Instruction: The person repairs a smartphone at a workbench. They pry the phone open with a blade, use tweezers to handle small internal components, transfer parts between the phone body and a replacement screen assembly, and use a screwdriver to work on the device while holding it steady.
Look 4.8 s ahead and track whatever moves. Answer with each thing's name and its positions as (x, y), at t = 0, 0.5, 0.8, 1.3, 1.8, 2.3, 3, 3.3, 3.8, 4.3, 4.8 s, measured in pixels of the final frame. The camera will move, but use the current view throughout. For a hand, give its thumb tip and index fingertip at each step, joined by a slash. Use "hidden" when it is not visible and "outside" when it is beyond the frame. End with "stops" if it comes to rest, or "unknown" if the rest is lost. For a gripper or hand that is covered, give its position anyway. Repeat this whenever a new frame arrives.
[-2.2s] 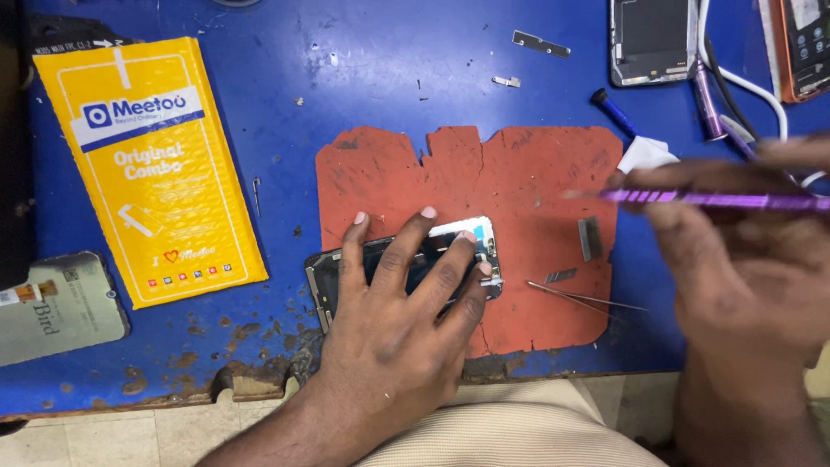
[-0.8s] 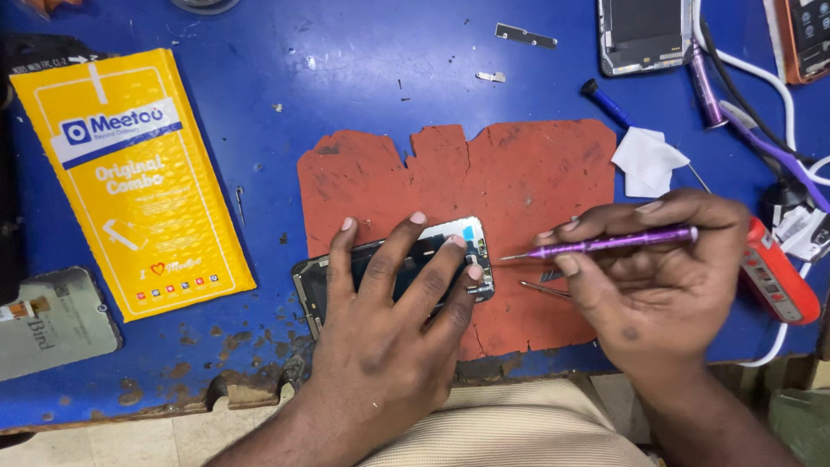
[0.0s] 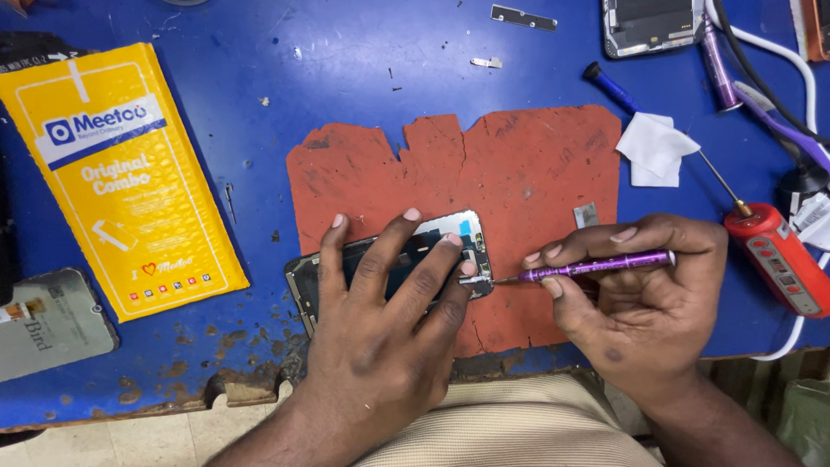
purple precision screwdriver: (586, 269) (586, 273) (534, 306) (532, 284) (509, 271) (512, 262) (500, 248) (548, 265) (699, 219) (607, 252) (560, 265)
black phone screen assembly: (389, 270) (390, 269) (392, 267) (399, 255) (396, 241) (397, 238) (396, 237) (396, 241) (387, 246) (379, 242) (386, 244)
left hand: (440, 334)/(460, 274) (439, 331)/(460, 275) (442, 330)/(461, 276) (448, 317)/(463, 270) (446, 298)/(468, 249) (444, 292)/(466, 246) (445, 294)/(466, 243) (448, 290)/(467, 244) (429, 295)/(444, 260) (443, 315)/(459, 275) (451, 322)/(471, 272)
right hand: (555, 279)/(627, 239) (554, 281)/(627, 246) (522, 327)/(545, 317) (527, 310)/(561, 286) (537, 322)/(518, 295) (513, 295)/(530, 261) (521, 299)/(518, 261) (526, 280)/(541, 244) (686, 219)/(733, 211) (580, 255)/(686, 236) (536, 269)/(570, 237)

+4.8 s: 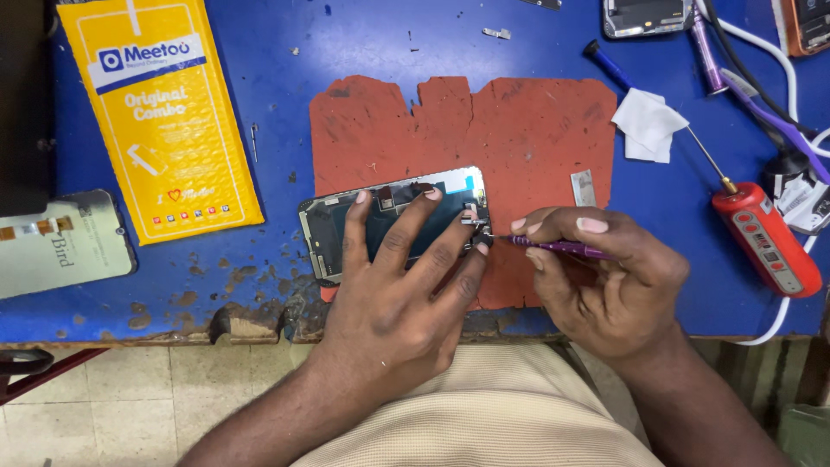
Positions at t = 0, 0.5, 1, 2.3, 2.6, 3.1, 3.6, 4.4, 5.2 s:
purple precision screwdriver: (560, 246) (519, 254) (509, 243) (517, 245) (516, 244) (524, 246) (609, 224) (596, 184) (632, 171)
left hand: (452, 305)/(475, 255) (461, 304)/(480, 252) (466, 301)/(483, 251) (465, 302)/(482, 253) (465, 300)/(482, 250) (462, 301)/(482, 247) (460, 301)/(479, 252) (386, 274)/(381, 177) (450, 301)/(471, 256)
right hand: (537, 253)/(571, 215) (513, 287)/(515, 267) (564, 252)/(533, 238) (542, 262)/(538, 225) (539, 258)/(538, 222) (529, 259)/(538, 215) (606, 221)/(666, 164) (564, 225)/(560, 197) (640, 190)/(661, 176)

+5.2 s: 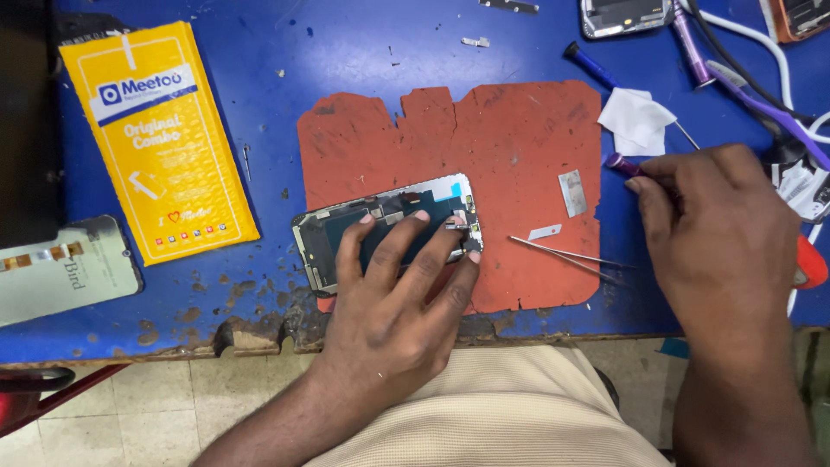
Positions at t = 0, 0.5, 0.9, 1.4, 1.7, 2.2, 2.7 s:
purple precision screwdriver: (628, 167) (605, 258) (549, 265) (548, 267) (521, 263) (530, 263) hidden
right hand: (637, 186)/(657, 170) (598, 258)/(658, 219) (545, 274)/(571, 241) (547, 276)/(581, 247) (533, 284)/(560, 269) (517, 281)/(558, 259) (529, 271)/(518, 264)

